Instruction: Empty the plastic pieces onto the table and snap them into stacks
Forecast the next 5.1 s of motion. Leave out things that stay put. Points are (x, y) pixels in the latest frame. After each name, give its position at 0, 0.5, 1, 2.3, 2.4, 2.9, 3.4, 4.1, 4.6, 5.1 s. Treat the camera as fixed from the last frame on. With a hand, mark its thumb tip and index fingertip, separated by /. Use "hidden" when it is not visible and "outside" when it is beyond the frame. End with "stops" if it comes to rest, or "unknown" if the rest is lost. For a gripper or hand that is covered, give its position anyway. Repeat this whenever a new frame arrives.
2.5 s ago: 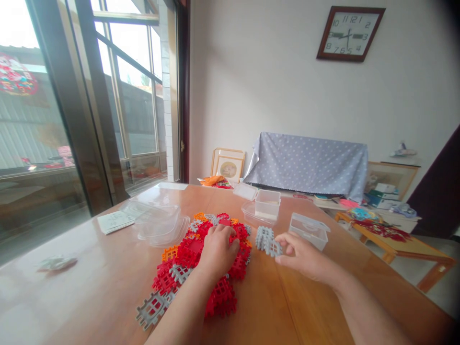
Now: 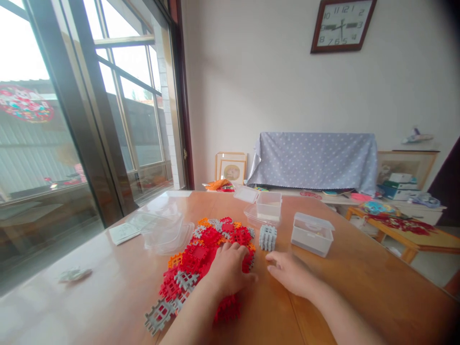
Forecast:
red plastic grid piece: hidden (247, 255) (260, 251) (279, 277) stops
red plastic grid piece: hidden hidden hidden hidden hidden hidden hidden hidden (259, 246) (263, 255)
left hand: (253, 277)/(248, 262) (235, 254)/(242, 253) (252, 255)/(253, 254) (237, 256)/(243, 253) (237, 258)/(243, 254) (245, 263)/(258, 249) (247, 262)/(249, 254) (247, 257)/(242, 259) (257, 242)/(254, 252) (261, 247)/(256, 245)
right hand: (270, 267)/(267, 262) (271, 270)/(268, 266) (270, 251)/(263, 252) (283, 286)/(276, 278) (286, 285)/(279, 278) (284, 280)/(278, 272) (280, 277)/(276, 268) (278, 276)/(275, 266) (273, 253)/(266, 244) (267, 265)/(260, 254)

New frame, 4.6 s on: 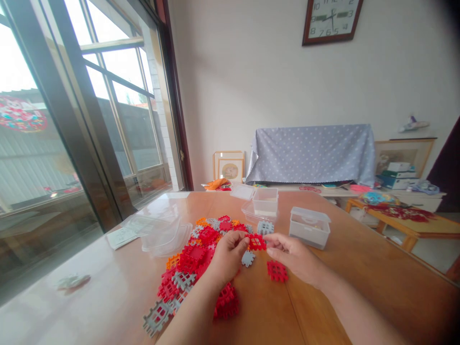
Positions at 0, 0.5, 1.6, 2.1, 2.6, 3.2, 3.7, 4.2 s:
red plastic grid piece: (255, 242) (259, 251) (262, 254) (278, 259) (277, 266) stops
left hand: (252, 239)/(250, 249) (255, 243)/(252, 242) (258, 249)/(253, 246) (252, 242)/(247, 239) (243, 236)/(239, 237) (233, 254)/(230, 250) (217, 249)/(220, 246) (233, 252)/(238, 241)
right hand: (269, 249)/(262, 240) (263, 261)/(256, 250) (268, 267)/(260, 237) (282, 272)/(274, 254) (284, 286)/(277, 267) (277, 271)/(273, 254) (273, 262)/(271, 252) (273, 260)/(270, 252)

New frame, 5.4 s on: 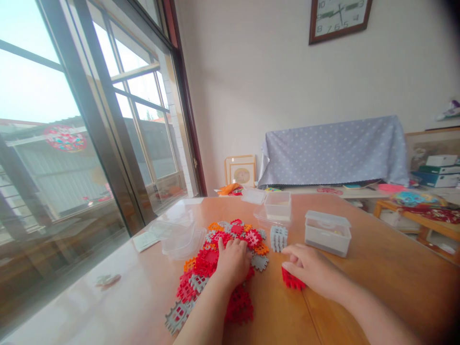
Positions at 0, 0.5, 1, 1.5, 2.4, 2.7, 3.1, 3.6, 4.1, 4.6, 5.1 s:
red plastic grid piece: hidden hidden hidden (272, 252) (281, 259) (293, 265) (292, 271) stops
left hand: (250, 255)/(250, 249) (244, 254)/(243, 235) (239, 251)/(244, 243) (262, 251)/(272, 248) (277, 258)/(266, 246) (264, 245)/(258, 241) (264, 248)/(259, 244) (280, 275)/(277, 258) (278, 273)/(275, 255) (242, 233)/(238, 230) (245, 235)/(241, 234)
right hand: (287, 265)/(283, 257) (287, 265)/(282, 257) (286, 264)/(283, 257) (281, 264)/(276, 238) (286, 272)/(279, 253) (300, 280)/(293, 264) (299, 291)/(289, 267) (301, 292)/(289, 269) (297, 288)/(289, 265) (259, 298)/(249, 278) (246, 306)/(238, 298)

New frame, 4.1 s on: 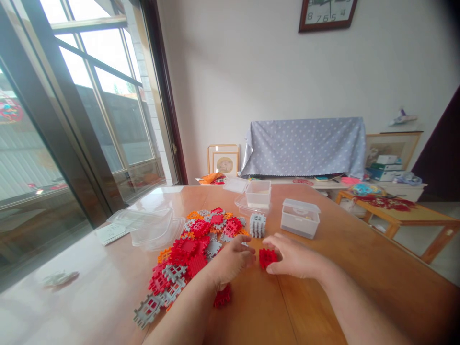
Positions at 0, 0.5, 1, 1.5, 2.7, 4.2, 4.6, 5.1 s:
red plastic grid piece: hidden (215, 284) (214, 284) (227, 258) (256, 246) (268, 257) stops
left hand: (255, 258)/(253, 241) (221, 221)/(217, 218) (224, 223)/(220, 223) (228, 225)/(226, 227) (252, 243)/(247, 242) (264, 259)/(260, 249) (249, 248)/(249, 236) (233, 229)/(232, 226)
right hand: (271, 270)/(265, 249) (235, 283)/(227, 265) (223, 291)/(215, 284) (237, 255)/(236, 265) (261, 255)/(255, 239) (278, 272)/(273, 259) (266, 257)/(265, 246) (228, 304)/(227, 303)

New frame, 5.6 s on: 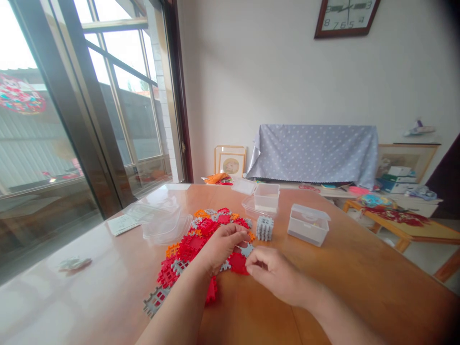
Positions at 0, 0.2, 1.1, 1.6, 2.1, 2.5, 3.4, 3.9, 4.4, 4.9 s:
red plastic grid piece: (249, 267) (259, 259) (261, 238) (270, 245) (276, 257) stops
left hand: (250, 233)/(248, 237) (256, 239)/(254, 246) (259, 242)/(251, 242) (269, 250)/(262, 248) (269, 260)/(266, 252) (269, 261)/(265, 252) (271, 263)/(266, 254) (272, 266)/(274, 264) (272, 269)/(277, 264) (254, 254)/(256, 244)
right hand: (251, 268)/(252, 275) (261, 246)/(262, 251) (260, 250)/(260, 224) (273, 256)/(267, 238) (278, 270)/(280, 262) (282, 277)/(278, 261) (280, 277)/(278, 262) (297, 270)/(296, 267) (295, 274)/(297, 273) (292, 257)/(295, 262)

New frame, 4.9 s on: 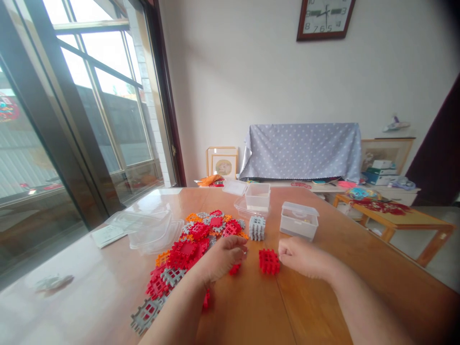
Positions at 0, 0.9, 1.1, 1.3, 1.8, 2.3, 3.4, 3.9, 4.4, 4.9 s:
red plastic grid piece: (232, 229) (232, 229) (232, 229) (232, 229) (232, 229) (224, 230) (232, 234) (250, 240) (266, 256) (266, 257)
left hand: (246, 256)/(248, 245) (204, 244)/(208, 243) (208, 243)/(214, 242) (223, 249)/(230, 244) (210, 225)/(211, 225) (203, 223)/(203, 226) (226, 231)/(225, 237) (237, 237)/(236, 239) (235, 234)/(234, 238) (217, 223)/(215, 227)
right hand: (284, 256)/(287, 260) (259, 255)/(265, 264) (258, 254)/(262, 262) (257, 253)/(260, 261) (251, 248)/(245, 245) (225, 234)/(227, 229) (237, 235)/(238, 221) (255, 249)/(248, 231) (272, 264)/(267, 247) (263, 247)/(260, 240)

